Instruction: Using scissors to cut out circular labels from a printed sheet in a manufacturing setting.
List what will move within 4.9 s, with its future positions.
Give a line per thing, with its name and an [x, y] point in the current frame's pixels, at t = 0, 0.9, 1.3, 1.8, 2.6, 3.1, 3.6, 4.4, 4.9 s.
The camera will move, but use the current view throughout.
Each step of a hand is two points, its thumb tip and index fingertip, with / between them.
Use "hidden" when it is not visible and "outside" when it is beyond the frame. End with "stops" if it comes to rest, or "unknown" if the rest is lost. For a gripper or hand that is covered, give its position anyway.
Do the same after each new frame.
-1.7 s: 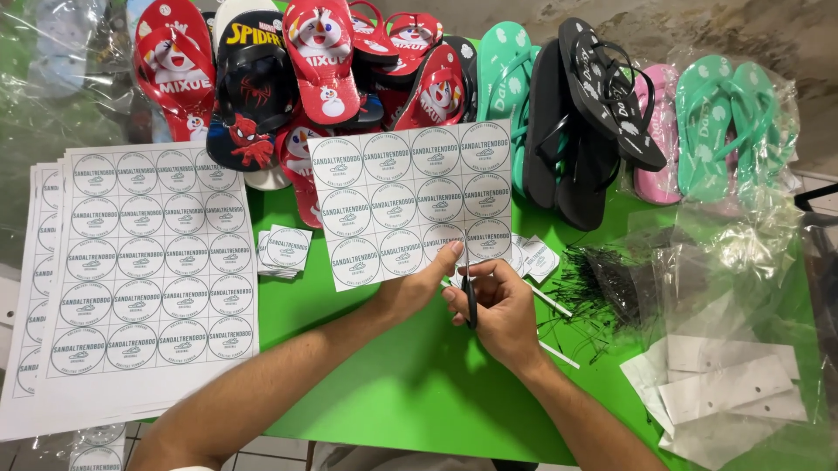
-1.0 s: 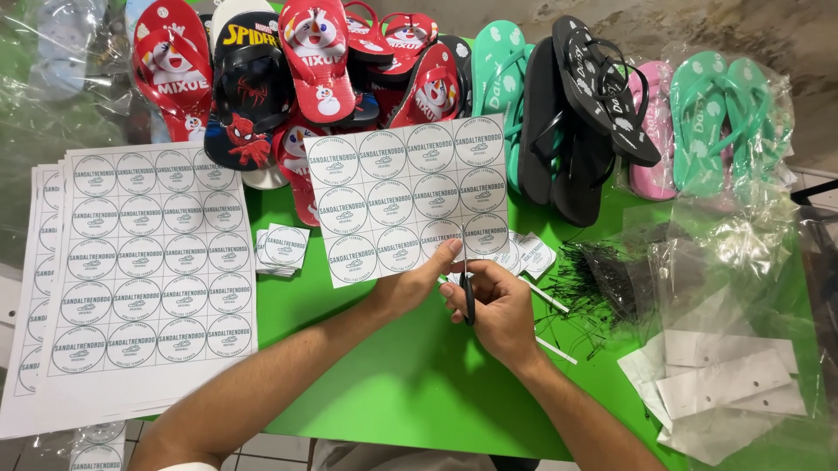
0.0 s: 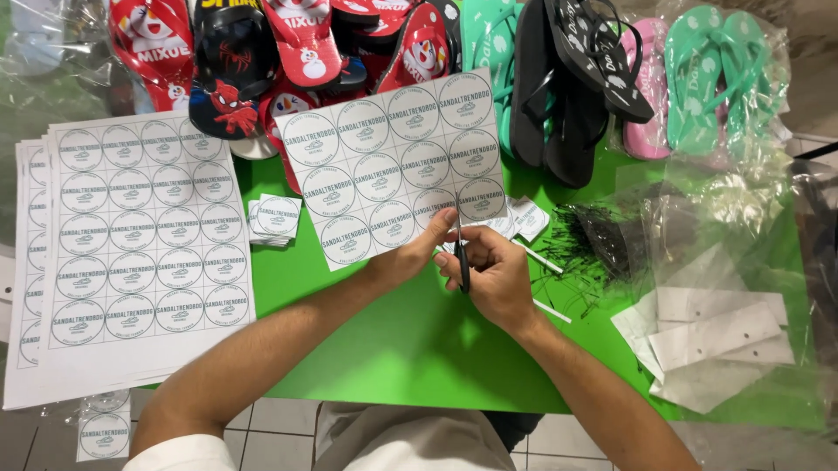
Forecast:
trimmed sheet of twelve circular labels: [393, 167] [405, 158] [404, 156] [405, 157] [406, 157] [406, 157] [408, 157] [406, 158] [403, 151]
left hand: [460, 215]/[460, 230] [468, 216]/[463, 238] [471, 220]/[466, 244] [467, 221]/[461, 244] [475, 222]/[469, 245] [480, 224]/[478, 243] [475, 217]/[470, 240] [471, 219]/[467, 246] [446, 198]/[445, 221]

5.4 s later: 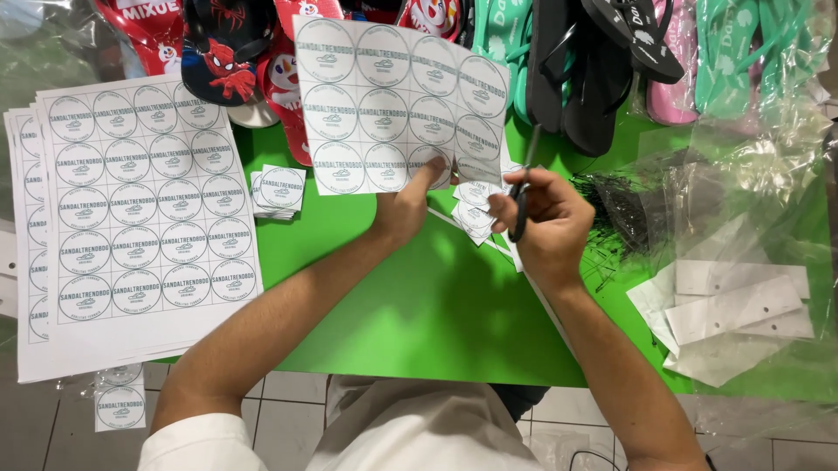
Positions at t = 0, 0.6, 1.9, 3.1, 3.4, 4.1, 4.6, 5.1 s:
black-handled scissors: [522, 191] [570, 165] [486, 226] [496, 216] stops
trimmed sheet of twelve circular labels: [399, 111] [474, 120] [426, 64] [431, 91] stops
left hand: [447, 162]/[439, 137] [466, 174]/[465, 158] [444, 153]/[434, 140] [456, 157]/[434, 138] [461, 162]/[436, 138] [460, 168]/[434, 141] [461, 170]/[436, 145] [455, 170]/[451, 162]
right hand: [487, 198]/[505, 178] [524, 165]/[558, 145] [466, 250]/[468, 227] [474, 235]/[479, 216] stops

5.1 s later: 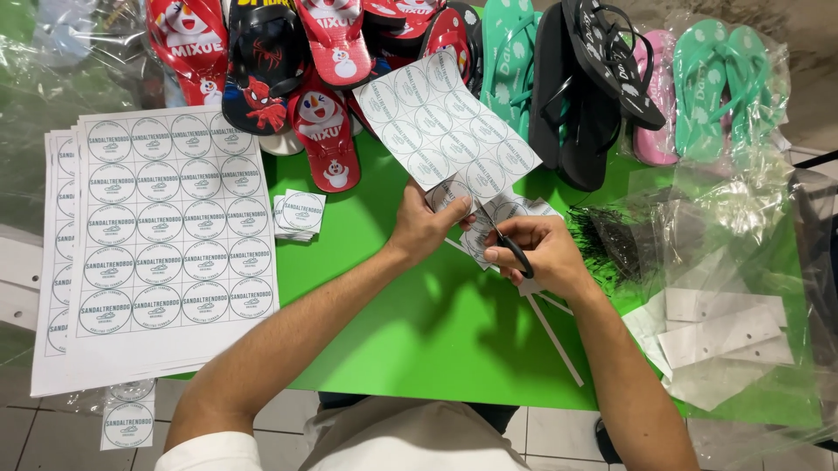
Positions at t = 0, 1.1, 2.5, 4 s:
left hand: [466, 199]/[462, 191] [471, 202]/[468, 205] [475, 206]/[470, 209] [457, 183]/[454, 205]

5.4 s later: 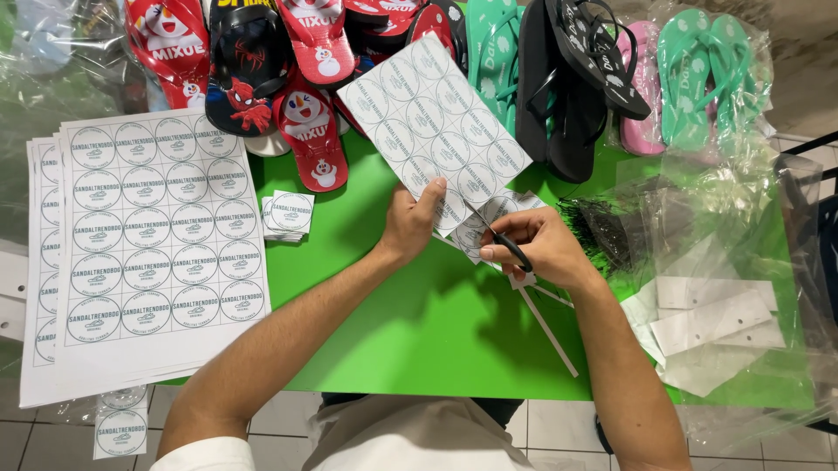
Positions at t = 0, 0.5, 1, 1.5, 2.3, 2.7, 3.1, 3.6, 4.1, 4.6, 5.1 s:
trimmed sheet of twelve circular labels: [435, 132] [436, 125] [436, 118] [438, 116] [440, 114] [441, 114] [440, 113] [443, 115] stops

